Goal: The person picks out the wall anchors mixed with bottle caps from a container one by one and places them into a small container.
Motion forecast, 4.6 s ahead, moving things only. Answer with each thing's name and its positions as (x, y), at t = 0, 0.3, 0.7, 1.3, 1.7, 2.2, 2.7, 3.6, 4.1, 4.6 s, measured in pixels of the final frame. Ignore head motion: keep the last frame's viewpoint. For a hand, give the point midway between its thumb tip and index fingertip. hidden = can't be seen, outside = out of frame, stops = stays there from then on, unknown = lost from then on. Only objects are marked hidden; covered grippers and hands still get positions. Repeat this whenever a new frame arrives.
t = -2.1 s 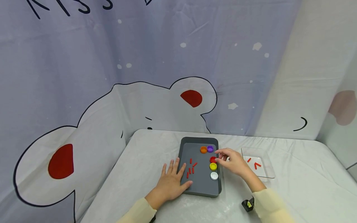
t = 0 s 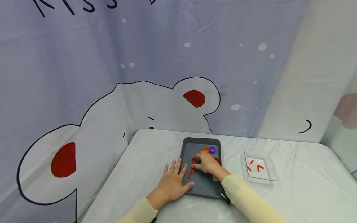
red wall anchor: (193, 162) (193, 162) (193, 162) (192, 163) (192, 164) (192, 165) (194, 166) (194, 164) (196, 158) (207, 157)
right hand: (190, 161) (190, 162) (190, 162) (191, 162) (191, 162) (191, 163) (192, 162) (192, 164) (194, 159) (205, 158)

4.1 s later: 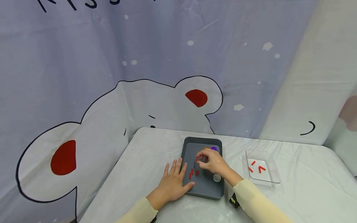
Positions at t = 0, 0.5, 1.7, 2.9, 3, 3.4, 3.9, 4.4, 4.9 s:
red wall anchor: (197, 159) (209, 158) (250, 159) (254, 171) stops
right hand: (195, 159) (207, 159) (247, 159) (250, 159) (246, 159) (231, 160) (215, 161) (205, 164) (198, 168)

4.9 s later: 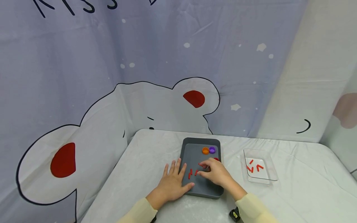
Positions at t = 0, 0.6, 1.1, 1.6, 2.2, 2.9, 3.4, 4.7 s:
red wall anchor: (196, 173) (196, 173) (196, 173) (196, 173) (197, 172) (197, 172) (197, 169) (232, 161)
right hand: (197, 168) (194, 172) (194, 173) (194, 173) (195, 172) (196, 172) (196, 169) (230, 162)

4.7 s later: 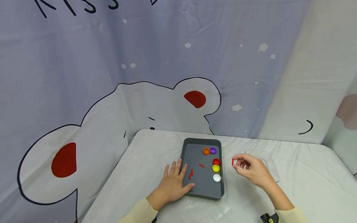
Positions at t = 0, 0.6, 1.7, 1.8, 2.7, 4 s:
red wall anchor: (233, 162) (254, 161) (255, 174) stops
right hand: (231, 163) (252, 162) (253, 160) (249, 159) (215, 161) (192, 168)

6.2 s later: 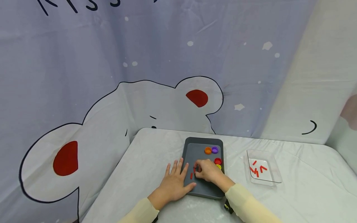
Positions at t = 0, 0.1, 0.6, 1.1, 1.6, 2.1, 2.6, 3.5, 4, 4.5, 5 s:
red wall anchor: (195, 171) (195, 170) (195, 170) (197, 168) (205, 165) (219, 162) (236, 159) (255, 154) (257, 153) (250, 162) (250, 162)
right hand: (193, 170) (194, 170) (192, 170) (194, 169) (202, 166) (217, 163) (233, 160) (251, 154) (252, 153) (252, 152) (246, 151)

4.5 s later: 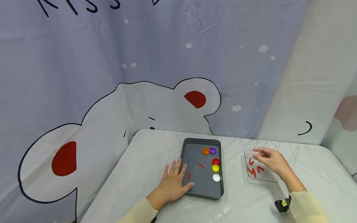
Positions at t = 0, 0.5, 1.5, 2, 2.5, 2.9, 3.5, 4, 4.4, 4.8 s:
red wall anchor: (190, 177) (190, 177) (190, 177) (190, 177) (190, 177) (190, 177) (190, 177) (190, 175) (192, 174) (197, 169)
right hand: (249, 152) (243, 151) (211, 159) (199, 163) (192, 168) (189, 174) (187, 177) (187, 176) (190, 175) (195, 170)

